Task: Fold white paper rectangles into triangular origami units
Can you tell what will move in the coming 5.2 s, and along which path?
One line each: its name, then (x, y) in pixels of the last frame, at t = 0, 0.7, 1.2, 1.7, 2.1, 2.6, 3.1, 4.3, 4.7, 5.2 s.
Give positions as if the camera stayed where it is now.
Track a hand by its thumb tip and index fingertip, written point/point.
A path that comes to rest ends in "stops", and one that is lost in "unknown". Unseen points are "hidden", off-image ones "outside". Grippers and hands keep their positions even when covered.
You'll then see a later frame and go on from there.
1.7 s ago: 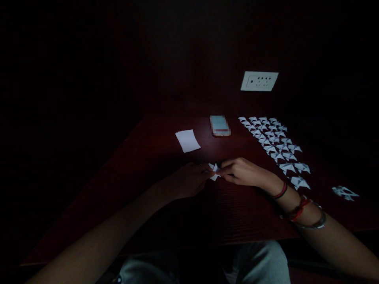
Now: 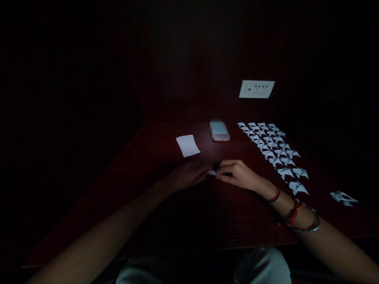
left hand: (207, 173)/(212, 170) (209, 179)/(214, 176) (208, 179)/(215, 175) (211, 181)/(215, 176) (210, 183)/(216, 178) (209, 187)/(218, 177) (208, 186)/(218, 180) stops
right hand: (219, 178)/(216, 177) (223, 173)/(223, 171) (225, 179)/(219, 176) (223, 182)/(218, 179) stops

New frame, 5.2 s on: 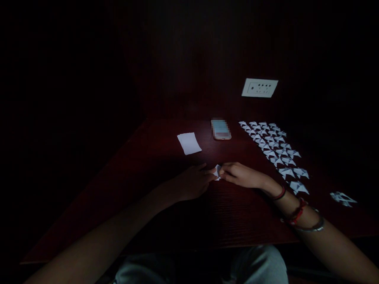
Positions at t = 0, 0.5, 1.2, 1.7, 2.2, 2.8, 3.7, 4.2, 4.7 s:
right hand: (223, 177)/(222, 180) (225, 175)/(223, 178) (224, 174)/(223, 177) (224, 175)/(220, 175) (225, 175)/(223, 177) (225, 175)/(223, 177) (235, 178)/(225, 182) (237, 181)/(225, 184) (235, 182)/(221, 183)

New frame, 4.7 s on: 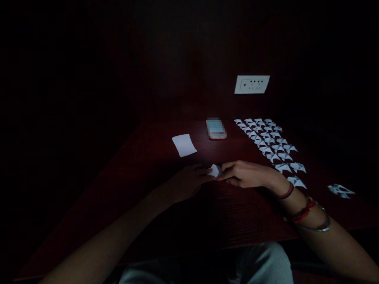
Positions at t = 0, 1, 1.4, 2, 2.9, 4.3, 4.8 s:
right hand: (230, 181)/(216, 183) (231, 179)/(225, 186) (229, 179)/(221, 183) (224, 181)/(222, 182) (225, 175)/(219, 176) (216, 167)/(215, 170) (216, 167)/(217, 171)

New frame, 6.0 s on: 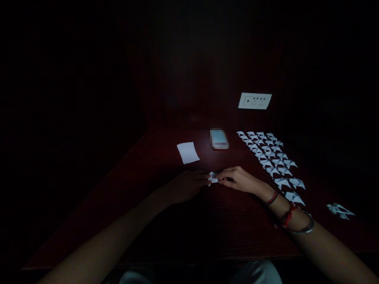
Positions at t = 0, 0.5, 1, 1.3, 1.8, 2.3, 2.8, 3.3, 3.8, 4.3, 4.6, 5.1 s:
right hand: (221, 183)/(214, 180) (219, 180)/(217, 178) (224, 184)/(216, 186) (224, 184)/(216, 186) (226, 184)/(219, 188) (226, 176)/(218, 178) (216, 175)/(212, 171) (217, 177)/(212, 180) (219, 181)/(213, 184) (223, 178)/(213, 180) stops

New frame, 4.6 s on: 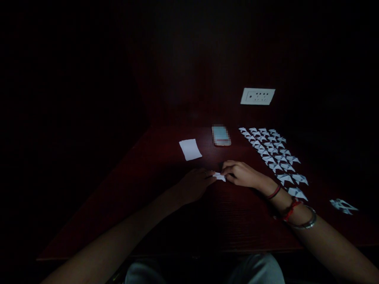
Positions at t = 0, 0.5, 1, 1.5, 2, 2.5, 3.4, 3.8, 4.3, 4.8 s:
right hand: (228, 175)/(220, 178) (227, 175)/(219, 177) (228, 174)/(219, 169) (225, 172)/(217, 170) (221, 174)/(217, 157) (223, 174)/(216, 174) (224, 178)/(219, 178) (224, 182)/(217, 177) (225, 184)/(218, 185) (222, 183)/(218, 184)

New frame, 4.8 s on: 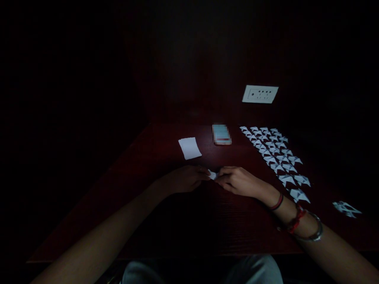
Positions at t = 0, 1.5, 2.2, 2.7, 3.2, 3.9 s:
left hand: (202, 181)/(214, 181) (205, 181)/(212, 175) (204, 182)/(212, 176) (204, 182)/(212, 177) (198, 169)/(204, 164) (199, 167)/(204, 162)
right hand: (221, 184)/(217, 185) (221, 176)/(213, 174) (222, 178)/(220, 179) (221, 177)/(219, 173) (214, 178)/(214, 171) (220, 180)/(218, 166)

